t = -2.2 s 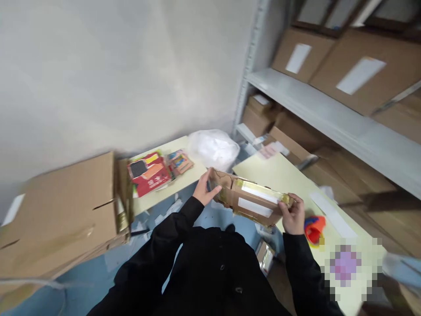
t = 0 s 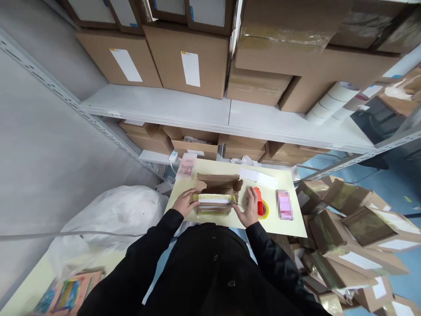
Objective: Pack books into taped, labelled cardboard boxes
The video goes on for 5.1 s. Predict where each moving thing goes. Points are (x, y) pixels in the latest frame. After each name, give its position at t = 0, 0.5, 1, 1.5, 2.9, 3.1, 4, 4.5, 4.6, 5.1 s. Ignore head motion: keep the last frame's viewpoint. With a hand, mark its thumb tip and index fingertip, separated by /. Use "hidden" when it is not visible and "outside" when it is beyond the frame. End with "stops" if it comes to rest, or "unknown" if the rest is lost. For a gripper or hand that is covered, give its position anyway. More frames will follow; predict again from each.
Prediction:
small brown cardboard box: (216, 193) (211, 198) (214, 198) (215, 201) (221, 203) (218, 208) (212, 206) (211, 204) stops
blue and orange tape dispenser: (259, 204) (259, 204) (259, 204) (259, 204) (242, 183) (223, 196) (221, 196) (229, 194) stops
left hand: (198, 201)/(199, 191) (193, 202)/(193, 194) (198, 196)/(196, 187) (201, 198)/(202, 187) (213, 213)/(213, 197) (212, 217)/(213, 200) (209, 188)/(207, 192) (198, 186)/(196, 189) (200, 188)/(199, 191) (207, 197)/(202, 181)
right hand: (234, 204)/(243, 188) (232, 200)/(229, 193) (235, 200)/(239, 185) (236, 205)/(231, 191) (249, 183)/(252, 191) (227, 190)/(234, 197) (223, 195)/(232, 199) (230, 190)/(240, 197) stops

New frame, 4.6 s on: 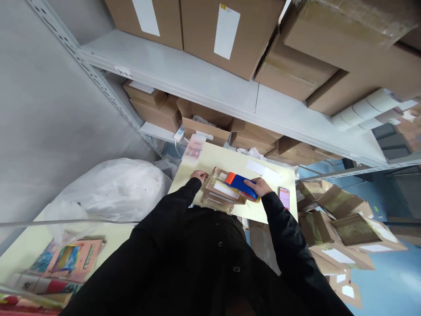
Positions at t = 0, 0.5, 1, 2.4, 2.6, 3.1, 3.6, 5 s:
small brown cardboard box: (223, 191) (223, 190) (231, 192) (233, 183) (232, 184) (241, 185) (229, 187) (230, 186)
blue and orange tape dispenser: (242, 185) (243, 186) (248, 189) (261, 197) (261, 195) (268, 196) (265, 201) (265, 201)
left hand: (208, 174)/(207, 177) (217, 184)/(212, 167) (222, 199)/(224, 174) (245, 205)/(250, 192) (244, 207)/(250, 192) (230, 185)/(220, 166) (211, 191)/(208, 180) unknown
right hand: (244, 181)/(252, 190) (244, 182)/(253, 191) (248, 185)/(256, 193) (261, 194)/(266, 195) (256, 191)/(257, 191) (265, 197)/(267, 201) (243, 205)/(251, 192) (240, 196)/(250, 187)

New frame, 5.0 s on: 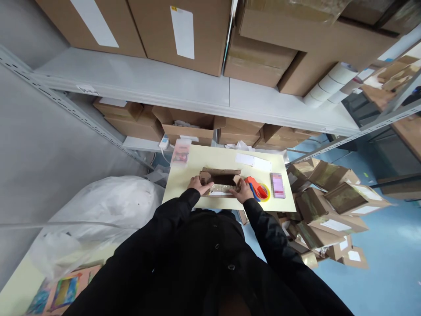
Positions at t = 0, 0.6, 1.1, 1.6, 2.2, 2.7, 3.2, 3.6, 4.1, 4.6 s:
small brown cardboard box: (220, 182) (221, 179) (222, 183) (220, 187) (221, 172) (222, 175) (222, 175) (222, 177) (222, 173) (220, 172)
pink plastic-wrapped book packet: (181, 152) (181, 152) (181, 152) (181, 152) (181, 152) (181, 152) (175, 150) (223, 155) (225, 174) (219, 167)
right hand: (232, 190)/(241, 178) (227, 185)/(225, 184) (242, 185)/(239, 188) (237, 208)/(240, 182) (233, 189)/(242, 168) stops

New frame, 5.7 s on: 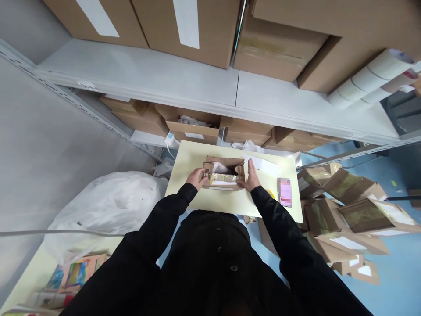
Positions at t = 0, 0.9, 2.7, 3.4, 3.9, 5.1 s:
small brown cardboard box: (224, 174) (224, 176) (219, 193) (219, 188) (221, 191) (226, 185)
blue and orange tape dispenser: (268, 196) (264, 195) (238, 185) (241, 185) (241, 187) (266, 193)
left hand: (206, 178)/(206, 169) (216, 188)/(216, 171) (223, 180)/(221, 180) (202, 180)/(200, 178) (215, 200)/(217, 172) (244, 203)/(246, 186)
right hand: (238, 181)/(248, 160) (250, 188)/(254, 178) (239, 182)/(249, 189) (241, 180)/(251, 190) (240, 181)/(250, 190) (265, 187)/(272, 193)

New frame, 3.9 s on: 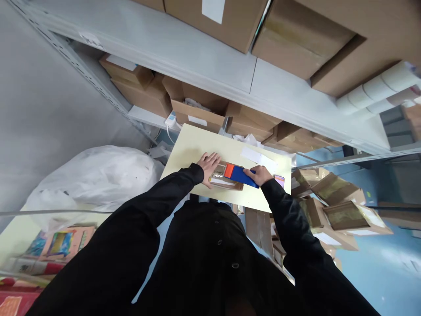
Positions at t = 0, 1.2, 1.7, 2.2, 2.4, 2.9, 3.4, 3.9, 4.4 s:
small brown cardboard box: (222, 176) (214, 176) (217, 175) (216, 174) (218, 174) (222, 174) (220, 167) (217, 167) (214, 167)
blue and orange tape dispenser: (241, 176) (264, 184) (265, 176) (262, 182) stops
left hand: (214, 185)/(220, 158) (241, 191)/(245, 175) (242, 190)/(242, 166) (210, 185)/(201, 163) (208, 185)/(202, 165) (208, 170)/(205, 161) (208, 166)/(202, 154) (239, 180)/(240, 170) (261, 166)/(258, 159)
right hand: (243, 168)/(251, 179) (263, 179)/(269, 185) (268, 176)/(270, 182) (256, 188)/(261, 182) (243, 192)/(254, 176) (240, 175)/(241, 171) (236, 172)/(241, 166) (251, 187)/(258, 186) (265, 189)/(263, 191)

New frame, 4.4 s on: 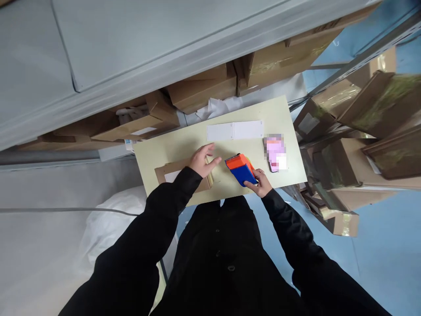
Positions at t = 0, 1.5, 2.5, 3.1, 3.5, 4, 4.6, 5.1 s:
small brown cardboard box: (184, 176) (184, 176) (181, 180) (195, 170) (197, 175) (192, 167) (187, 169) (187, 171)
blue and orange tape dispenser: (242, 170) (232, 203) (223, 189) (226, 168) (232, 208) (233, 183) (226, 177) (227, 202)
left hand: (220, 160)/(217, 147) (209, 165)/(214, 156) (195, 171)/(196, 158) (207, 159)/(205, 146) (203, 159)/(200, 144) (206, 168)/(205, 157) (201, 159)/(199, 148) (209, 167)/(207, 159)
right hand: (243, 182)/(247, 181) (237, 197)/(231, 205) (231, 178)/(222, 183) (235, 157)/(227, 160) (236, 195)/(230, 197) (239, 171)/(235, 175) (230, 165)/(228, 166) (230, 190)/(225, 190)

